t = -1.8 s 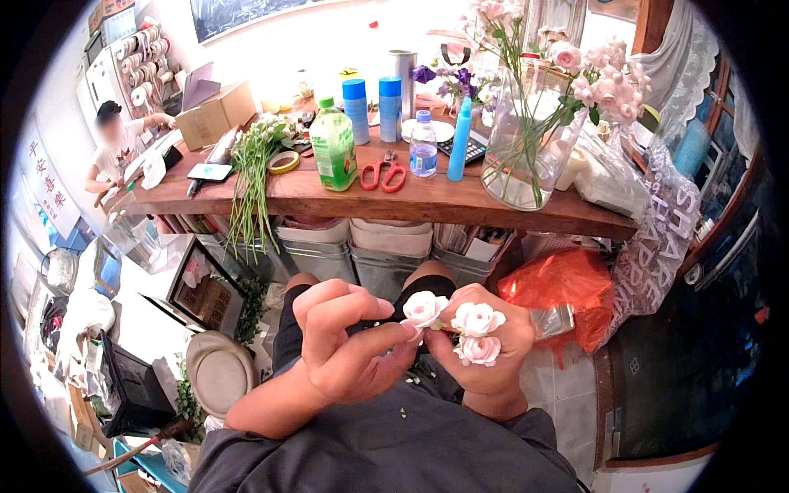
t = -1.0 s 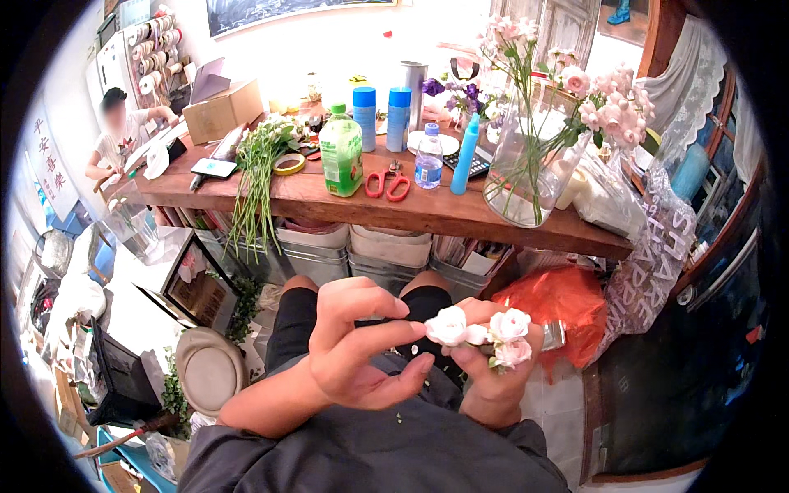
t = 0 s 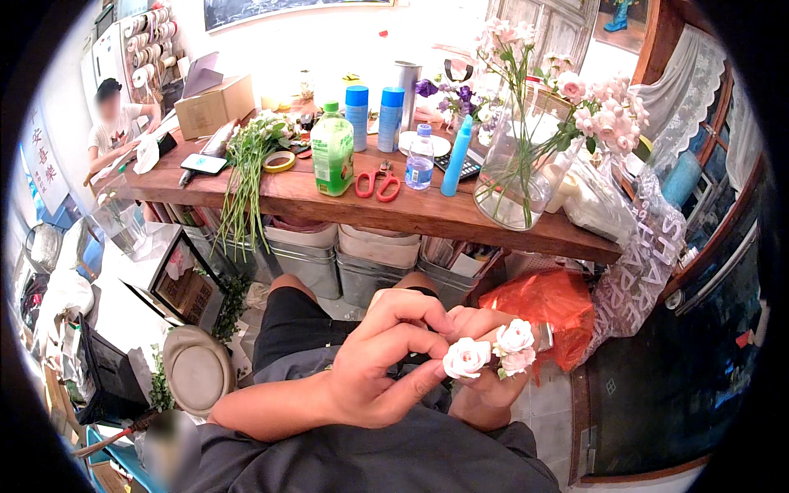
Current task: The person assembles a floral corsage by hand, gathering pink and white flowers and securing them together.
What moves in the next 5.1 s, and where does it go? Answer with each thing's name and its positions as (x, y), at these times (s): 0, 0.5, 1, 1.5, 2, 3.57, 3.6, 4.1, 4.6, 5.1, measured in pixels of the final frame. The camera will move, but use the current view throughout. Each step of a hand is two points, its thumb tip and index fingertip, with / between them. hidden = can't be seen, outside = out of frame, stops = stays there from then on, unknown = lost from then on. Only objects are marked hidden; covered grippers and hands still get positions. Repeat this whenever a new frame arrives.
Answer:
small bunch of pale pink roses: (492, 351) (490, 333) (484, 338) (481, 335) (483, 332) (489, 334) (490, 334) (483, 329) stops
left hand: (444, 372)/(443, 352) (432, 347)/(441, 329) (428, 351)/(431, 345) (442, 363)/(429, 335) (436, 368)/(432, 352) (437, 353)/(429, 336) (439, 354)/(430, 336) (417, 339)/(414, 325) (433, 351)/(434, 344) (425, 356)/(419, 347)
right hand: (463, 378)/(465, 357) (463, 357)/(478, 324) (450, 359)/(464, 334) (447, 351)/(461, 334) (449, 340)/(472, 323) (458, 357)/(468, 318) (460, 357)/(471, 318) (442, 350)/(492, 313) (451, 346)/(463, 334) (452, 338)/(470, 319)

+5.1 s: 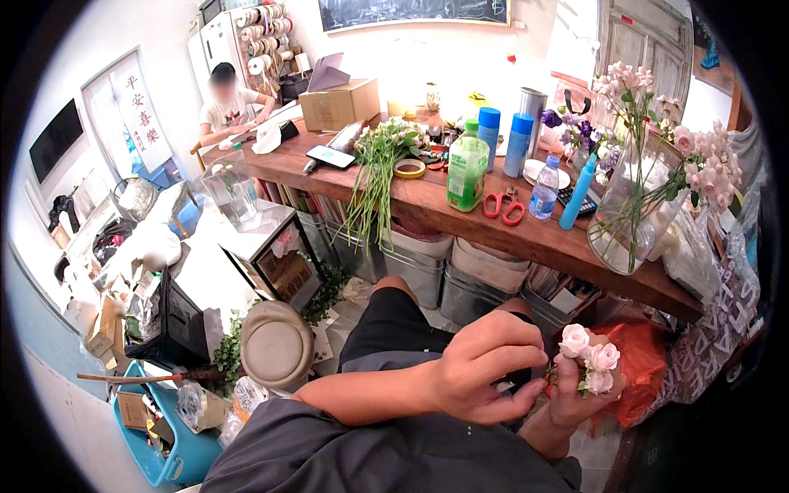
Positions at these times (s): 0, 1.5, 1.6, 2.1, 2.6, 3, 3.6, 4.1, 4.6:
small bunch of pale pink roses: (589, 357) (557, 356) (556, 355) (549, 358) (550, 360) (556, 361) (556, 365) (557, 396) (557, 397)
left hand: (540, 370)/(542, 360) (525, 362)/(533, 343) (527, 362)/(529, 341) (517, 354)/(518, 347) (514, 364)/(523, 347) (518, 369)/(524, 352) (517, 372)/(516, 365) (517, 400)/(534, 360) (519, 400)/(538, 367)
right hand: (564, 359)/(578, 346) (525, 362)/(540, 355) (524, 363)/(539, 357) (520, 362)/(532, 358) (517, 366)/(530, 360) (532, 372)/(536, 359) (519, 370)/(533, 362) (539, 411)/(544, 390) (538, 407)/(543, 390)

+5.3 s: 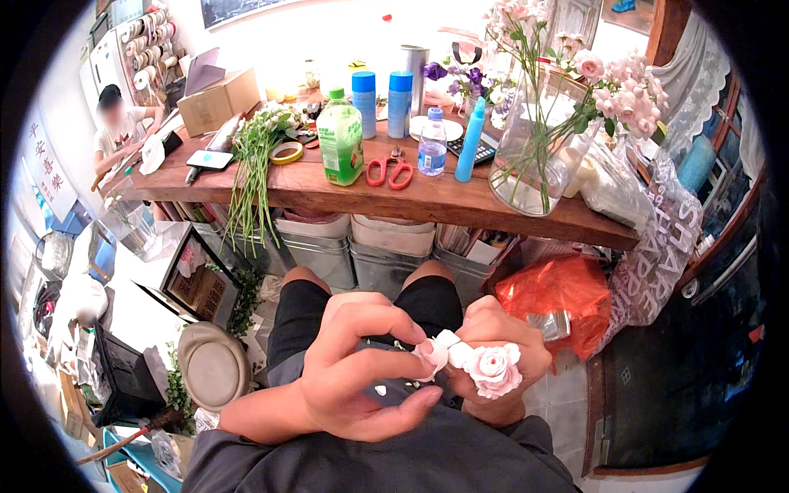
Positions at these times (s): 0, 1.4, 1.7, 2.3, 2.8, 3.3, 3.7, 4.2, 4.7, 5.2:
small bunch of pale pink roses: (469, 362) (455, 365) (455, 367) (440, 379) (441, 369) (443, 365) (440, 374) (431, 379) (448, 374) (453, 374)
left hand: (426, 388)/(426, 368) (423, 363)/(409, 346) (430, 369)/(417, 360) (418, 371)/(425, 374) (411, 382)/(418, 353) (411, 381)/(430, 371) (407, 366)/(417, 352) (417, 365)/(427, 375) (410, 374)/(410, 351) (407, 379)/(412, 372)
right hand: (434, 366)/(456, 354) (424, 374)/(442, 348) (425, 373)/(442, 348) (421, 380)/(427, 366) (424, 375)/(432, 357) (422, 374)/(438, 355) (419, 364)/(445, 368) (410, 365)/(444, 377) (417, 367)/(453, 373) (421, 366)/(457, 373)

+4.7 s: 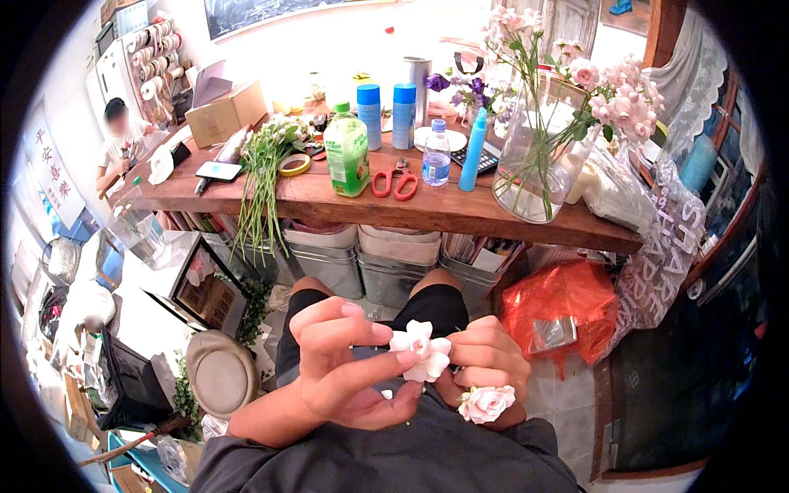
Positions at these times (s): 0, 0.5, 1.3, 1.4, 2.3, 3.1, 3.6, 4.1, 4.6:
small bunch of pale pink roses: (451, 375) (456, 375) (481, 359) (483, 366) (452, 368) (474, 379) (477, 384) (468, 389) (459, 396)
left hand: (415, 376)/(414, 352) (412, 381)/(416, 372) (418, 372)/(411, 365) (422, 375)/(414, 365) (400, 378)/(396, 370) (419, 390)/(417, 359) (430, 393)/(427, 358) (421, 389)/(419, 366) (416, 386)/(428, 356)
right hand: (422, 370)/(456, 375) (426, 368)/(460, 374) (461, 339)/(475, 343) (458, 351)/(474, 351) (424, 362)/(457, 369) (433, 388)/(478, 370) (441, 395)/(483, 375) (437, 397)/(474, 378) (443, 408)/(464, 385)

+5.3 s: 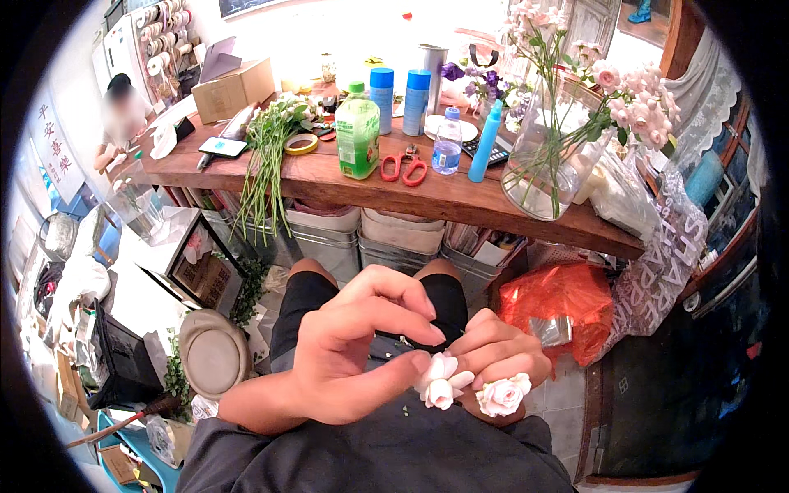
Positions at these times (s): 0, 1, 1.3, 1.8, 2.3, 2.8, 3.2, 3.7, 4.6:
small bunch of pale pink roses: (472, 388) (493, 384) (495, 383) (485, 387) (480, 394) (480, 393) (478, 398) (475, 403) (472, 404)
left hand: (422, 366)/(435, 339) (437, 363)/(438, 330) (438, 405)/(437, 365) (425, 375)/(438, 359) (424, 371)/(437, 347) (413, 377)/(439, 362) (423, 398)/(435, 370) (420, 393)/(434, 373) (415, 410)/(424, 370)
right hand: (447, 398)/(469, 380) (447, 402)/(500, 377) (450, 392)/(498, 372) (440, 387)/(488, 377) (442, 390)/(483, 386) (443, 394)/(481, 386) (444, 394)/(477, 389) stops

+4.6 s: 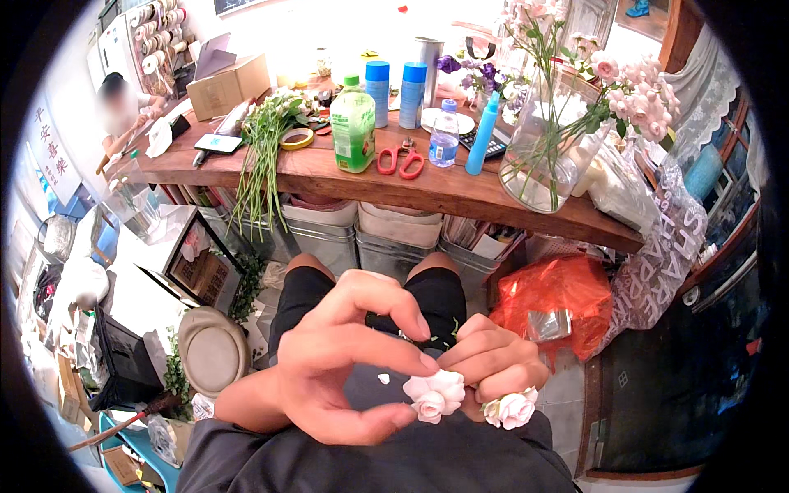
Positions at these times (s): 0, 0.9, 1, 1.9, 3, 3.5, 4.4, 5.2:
small bunch of pale pink roses: (472, 401) (469, 405) (468, 406) (473, 399) (471, 399) (483, 389) (486, 386) (475, 387)
left hand: (413, 408)/(422, 366) (411, 412)/(423, 392) (410, 414)/(433, 386) (417, 405)/(431, 380) (418, 381)/(435, 357) (423, 388)/(442, 362) (427, 398)/(436, 371) (433, 386)/(448, 363)
right hand: (441, 393)/(475, 390) (441, 402)/(472, 397) (439, 402)/(472, 397) (442, 392)/(478, 389) (439, 400)/(474, 393) (441, 391)/(487, 381) (448, 389)/(490, 380) (438, 382)/(479, 382)

